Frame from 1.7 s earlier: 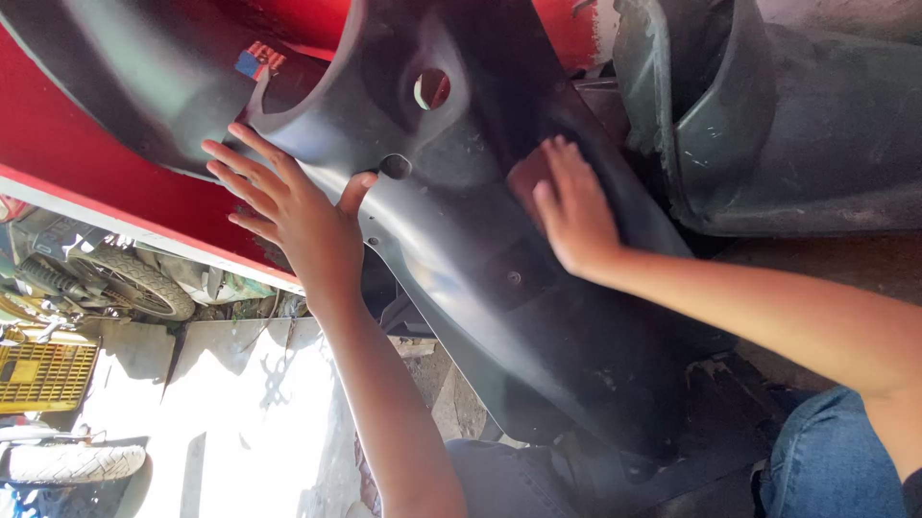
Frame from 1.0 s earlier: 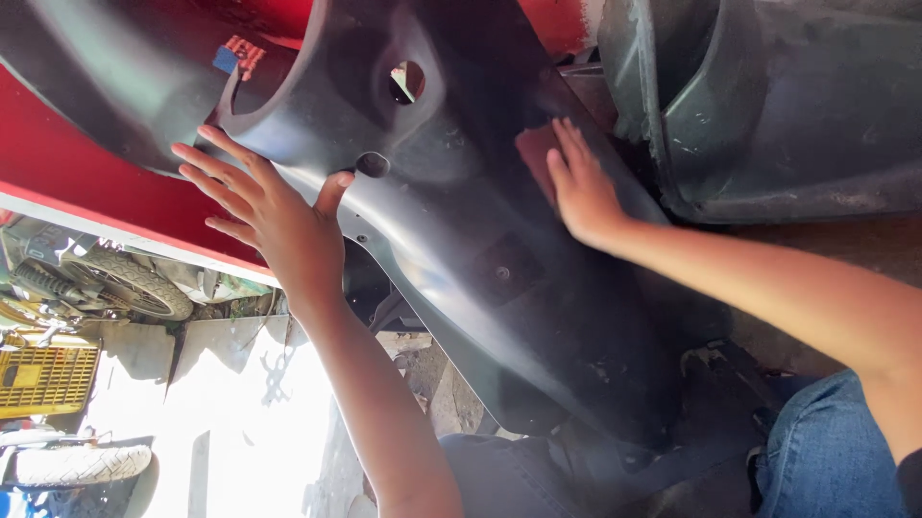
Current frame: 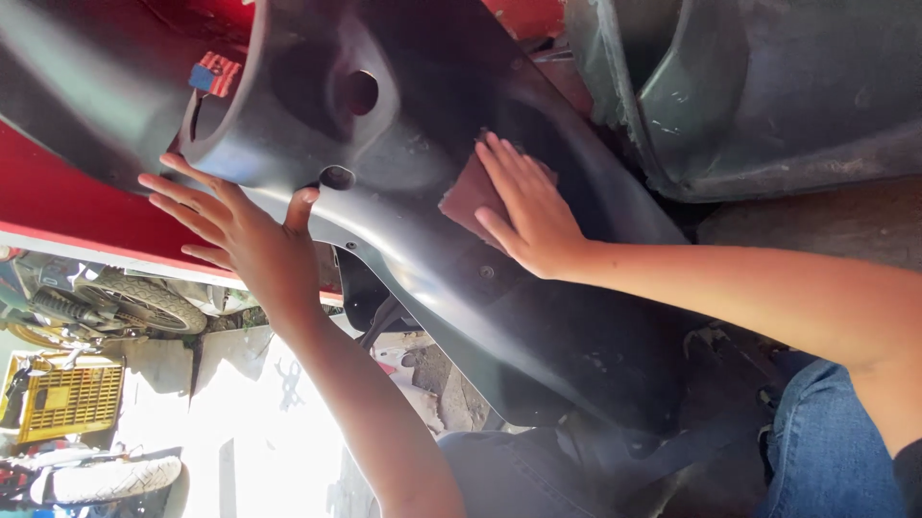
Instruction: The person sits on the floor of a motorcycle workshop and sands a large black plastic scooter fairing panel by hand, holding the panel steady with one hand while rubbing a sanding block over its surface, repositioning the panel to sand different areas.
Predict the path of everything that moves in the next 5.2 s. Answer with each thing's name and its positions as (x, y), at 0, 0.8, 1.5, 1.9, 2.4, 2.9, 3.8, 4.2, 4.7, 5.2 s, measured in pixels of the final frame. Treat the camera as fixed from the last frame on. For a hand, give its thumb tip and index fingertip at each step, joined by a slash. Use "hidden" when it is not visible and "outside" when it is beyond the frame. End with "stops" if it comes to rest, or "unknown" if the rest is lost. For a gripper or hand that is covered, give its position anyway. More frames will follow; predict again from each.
reddish-brown sandpaper pad: (487, 194) (526, 180) (540, 185) (515, 137) (495, 138) (506, 190) (529, 251) (521, 197) (508, 202) (467, 232)
right hand: (478, 212)/(484, 146) (528, 189)/(548, 132) (540, 196)/(563, 144) (516, 145)/(534, 100) (498, 138)/(497, 96) (486, 194)/(499, 134) (517, 278)/(503, 215) (513, 194)/(509, 142) (498, 201)/(497, 144) (473, 289)/(420, 261)

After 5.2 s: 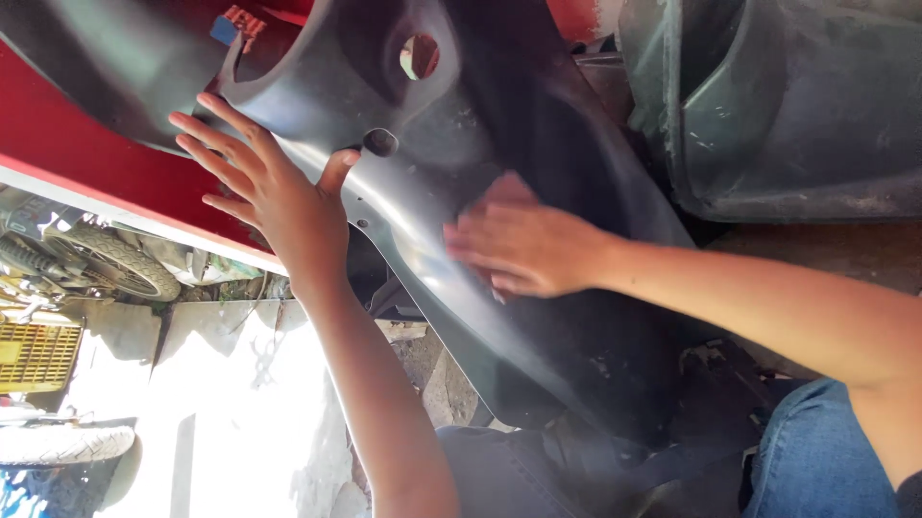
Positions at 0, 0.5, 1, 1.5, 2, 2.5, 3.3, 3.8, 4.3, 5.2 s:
large black plastic scooter fairing panel: (491, 204) (488, 205) (486, 208) (489, 216) (487, 215) (489, 218) (481, 221) (476, 222) (473, 224) (468, 228)
reddish-brown sandpaper pad: (504, 223) (489, 263) (474, 247) (479, 162) (466, 119) (454, 108) (428, 111) (395, 81) (409, 109) (408, 85)
left hand: (368, 153)/(215, 108) (364, 160)/(206, 112) (361, 158)/(199, 117) (369, 157)/(206, 116) (367, 154)/(196, 106) (365, 158)/(197, 110) (359, 166)/(180, 122) (352, 166)/(170, 130) stops
right hand: (500, 281)/(454, 245) (497, 305)/(453, 285) (493, 306)/(442, 290) (470, 251)/(419, 223) (438, 192)/(392, 155) (417, 180)/(392, 100) (426, 123)/(403, 36) (409, 142)/(368, 73) (410, 190)/(367, 80) (392, 137)/(367, 75)

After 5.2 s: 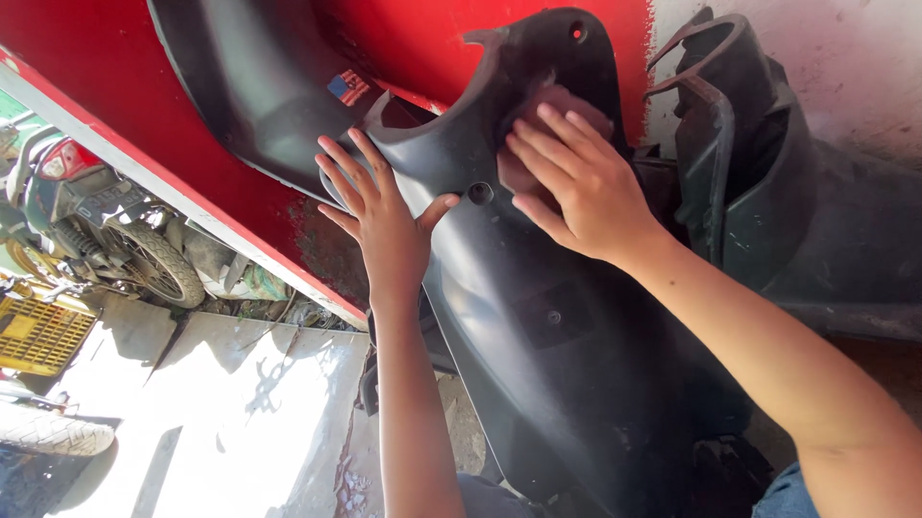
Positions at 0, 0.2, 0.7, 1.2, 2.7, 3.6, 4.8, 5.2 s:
reddish-brown sandpaper pad: (549, 144) (561, 111) (554, 149) (554, 129) (546, 148) (568, 171) (547, 187) (539, 187)
right hand: (522, 179)/(519, 130) (554, 149)/(554, 89) (534, 199)/(519, 147) (550, 158)/(531, 119) (541, 172)/(537, 116) (574, 157)/(584, 114) (559, 180)/(565, 144) (553, 185)/(564, 146)

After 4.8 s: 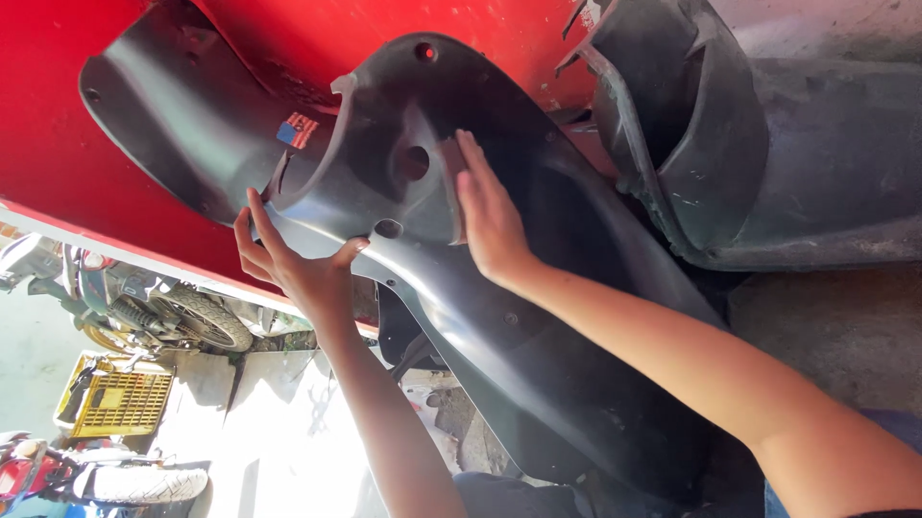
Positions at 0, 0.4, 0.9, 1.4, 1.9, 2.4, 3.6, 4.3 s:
reddish-brown sandpaper pad: (458, 187) (444, 192) (467, 178) (504, 193) (540, 182) (537, 194) (526, 229) (552, 204)
left hand: (375, 233)/(249, 193) (376, 237)/(247, 193) (373, 236)/(245, 198) (376, 238)/(246, 192) (378, 232)/(248, 194) (377, 228)/(248, 192) (372, 234)/(250, 196) (304, 260)/(231, 256)
right hand: (463, 180)/(466, 137) (452, 189)/(461, 141) (471, 165)/(473, 127) (501, 187)/(507, 149) (534, 184)/(543, 153) (537, 189)/(542, 161) (535, 224)/(538, 186) (552, 206)/(546, 172)

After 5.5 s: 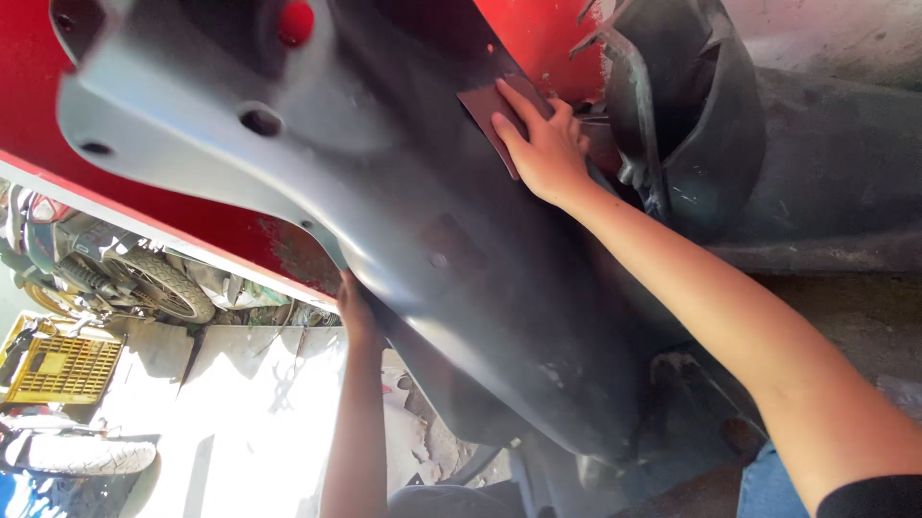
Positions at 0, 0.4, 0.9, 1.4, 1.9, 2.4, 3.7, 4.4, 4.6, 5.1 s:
large black plastic scooter fairing panel: (439, 223) (454, 213) (463, 233) (457, 235) (460, 225) stops
reddish-brown sandpaper pad: (497, 122) (440, 209) (487, 221) (496, 206) (521, 172) (504, 189) (495, 221) (525, 207) (506, 223) (502, 222)
left hand: (343, 272)/(360, 264) (354, 255)/(375, 262) (367, 261)/(387, 274) (355, 266)/(354, 276) (464, 273)/(408, 250) (464, 271)/(410, 248) (464, 274)/(409, 250) stops
right hand: (496, 125)/(504, 89) (435, 232)/(449, 163) (485, 231)/(507, 174) (494, 213)/(517, 161) (519, 174)/(530, 133) (498, 194)/(521, 149) (497, 236)/(512, 177) (515, 204)/(541, 167) (511, 223)/(520, 180) (497, 230)/(514, 178)

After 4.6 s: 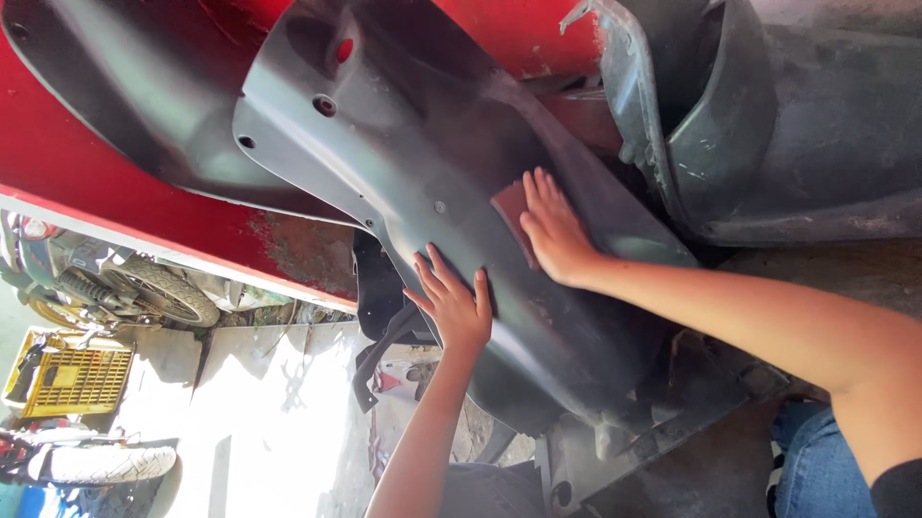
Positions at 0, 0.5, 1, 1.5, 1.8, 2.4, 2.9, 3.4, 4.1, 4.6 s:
reddish-brown sandpaper pad: (520, 216) (516, 215) (535, 197) (538, 223) (545, 225) (526, 262) (543, 216) (534, 235) (535, 240) (548, 299)
right hand: (525, 215)/(531, 172) (512, 223)/(526, 171) (527, 192)/(553, 155) (527, 223)/(557, 178) (541, 225)/(555, 181) (521, 272)/(532, 215) (539, 216)/(560, 173) (531, 242)/(552, 191) (533, 243)/(554, 194) (549, 312)/(558, 251)

